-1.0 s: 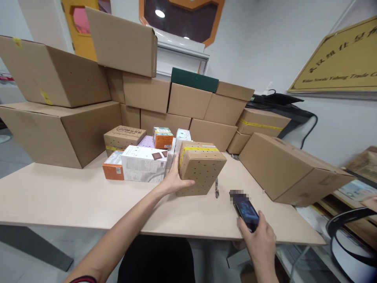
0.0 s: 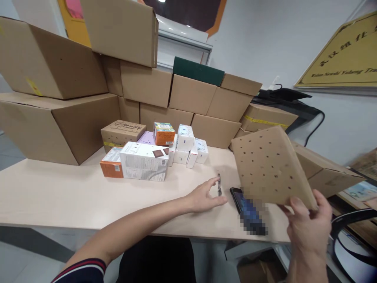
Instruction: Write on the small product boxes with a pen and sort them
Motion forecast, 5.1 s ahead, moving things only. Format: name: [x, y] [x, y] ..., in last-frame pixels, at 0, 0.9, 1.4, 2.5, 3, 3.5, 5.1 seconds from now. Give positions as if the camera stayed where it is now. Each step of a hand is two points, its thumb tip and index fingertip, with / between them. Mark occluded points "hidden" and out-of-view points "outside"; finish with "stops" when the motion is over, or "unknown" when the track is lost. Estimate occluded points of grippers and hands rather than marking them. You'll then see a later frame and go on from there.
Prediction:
dotted cardboard box with yellow tape: [271, 167] [257, 168] stops
white and blue tissue pack: [201, 150] [198, 146] [206, 152] [198, 176] [200, 172] [199, 172] [201, 176]
left hand: [227, 201]/[219, 178] [196, 205]/[201, 205] [194, 202]/[200, 200] [180, 169]/[181, 167] unknown
right hand: [289, 196]/[313, 188] [198, 157]/[199, 149] [211, 152]/[217, 151] [206, 174]/[203, 180] [209, 174]/[207, 173] [210, 170]/[208, 175] [211, 170]/[212, 177]

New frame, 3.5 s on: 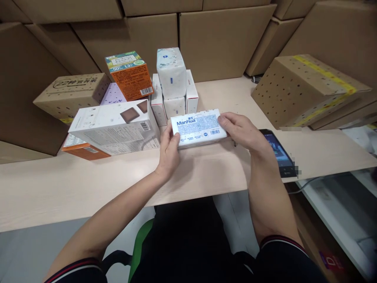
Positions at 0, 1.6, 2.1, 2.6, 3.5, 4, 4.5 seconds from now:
black pen: [231, 135] [231, 135] [233, 136] [228, 118] [242, 120] [229, 124] [221, 126]
white and blue tissue pack: [199, 129] [201, 140] [198, 145] [199, 143] [200, 140] [191, 142] [190, 141]
right hand: [217, 117]/[214, 125] [219, 118]/[222, 128] [227, 123]/[230, 124] [229, 124]/[222, 123] [214, 120]/[215, 120] [205, 123]/[208, 130] [200, 129]/[202, 135]

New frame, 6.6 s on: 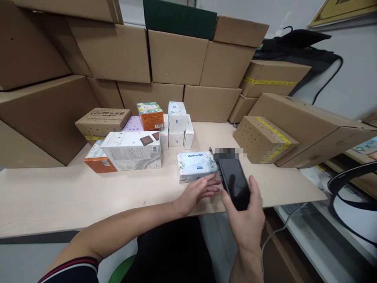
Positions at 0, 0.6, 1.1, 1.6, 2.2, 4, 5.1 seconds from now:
black handheld scanner phone: [233, 179] [198, 174] [197, 174] [196, 174] [225, 170] [246, 183] [246, 183]
white and blue tissue pack: [197, 166] [197, 166] [197, 166] [197, 166] [197, 166] hidden [239, 143]
flat white power bank box: [189, 132] [189, 132] [189, 132] [189, 132] [189, 132] [189, 132] [193, 156]
left hand: [207, 181]/[216, 178] [185, 167]/[194, 169] [186, 167]/[192, 170] [185, 166]/[191, 169] [192, 179]/[202, 182] [186, 163]/[186, 160] [177, 164]/[171, 146]
right hand: [223, 191]/[250, 176] [193, 187]/[216, 170] [192, 187]/[214, 170] [191, 186]/[213, 168] [215, 180]/[243, 168] unknown

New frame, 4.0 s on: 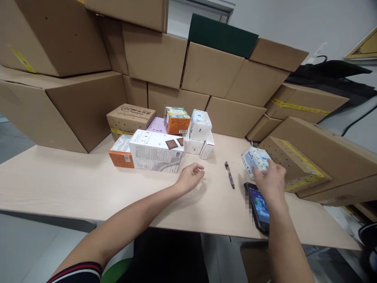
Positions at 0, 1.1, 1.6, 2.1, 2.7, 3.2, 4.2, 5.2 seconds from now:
flat white power bank box: [207, 147] [213, 168] [214, 168] [216, 172] [217, 180] [218, 178] [220, 179] [222, 175]
left hand: [203, 173]/[203, 170] [195, 172]/[191, 153] unknown

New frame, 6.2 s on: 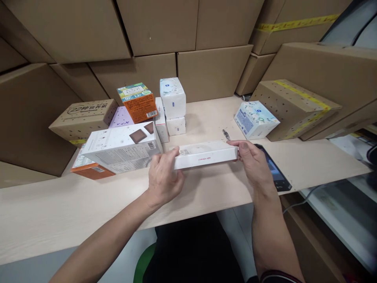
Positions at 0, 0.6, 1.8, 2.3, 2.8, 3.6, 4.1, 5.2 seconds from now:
black handheld scanner phone: [273, 168] [273, 168] [273, 168] [273, 168] [273, 168] [260, 175] [193, 182] [173, 180]
black pen: [227, 137] [230, 141] [215, 147] [216, 146] [225, 140] [208, 147] stops
flat white power bank box: [206, 155] [201, 158] [196, 158] [197, 158] [194, 153] [183, 158] stops
left hand: [177, 170]/[180, 147] [183, 179]/[191, 173] [190, 180]/[198, 175] [189, 180]/[198, 174] [183, 172]/[191, 167] [200, 193]/[210, 182] [201, 191]/[193, 162] [200, 185]/[192, 156]
right hand: [240, 143]/[229, 145] [232, 142]/[234, 145] [200, 150]/[203, 155] [200, 150]/[203, 155] [223, 144]/[227, 145] [251, 173]/[276, 161] [209, 172]/[226, 152] [204, 175]/[220, 154]

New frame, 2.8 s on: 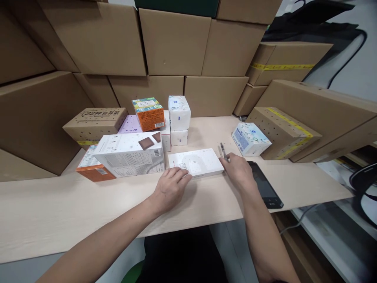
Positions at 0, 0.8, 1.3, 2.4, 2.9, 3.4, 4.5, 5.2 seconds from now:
black handheld scanner phone: [264, 186] [254, 185] [207, 177] [191, 179] [191, 180] [225, 186] [227, 194] [227, 194]
black pen: [224, 154] [210, 159] stops
flat white power bank box: [196, 163] [186, 167] [186, 167] [186, 167] [186, 167] [186, 167] [191, 166] [195, 163]
left hand: [183, 181]/[191, 176] [199, 203]/[208, 193] [199, 201]/[193, 172] [199, 195]/[192, 166] [198, 193]/[193, 166] [197, 197]/[198, 172] [183, 180]/[188, 169] [181, 173]/[185, 161]
right hand: [222, 158]/[225, 159] [247, 188]/[270, 178] [208, 183]/[225, 165] [203, 186]/[219, 167] [203, 186]/[220, 167] [228, 188]/[252, 176] [210, 180]/[214, 164] [224, 173]/[219, 160]

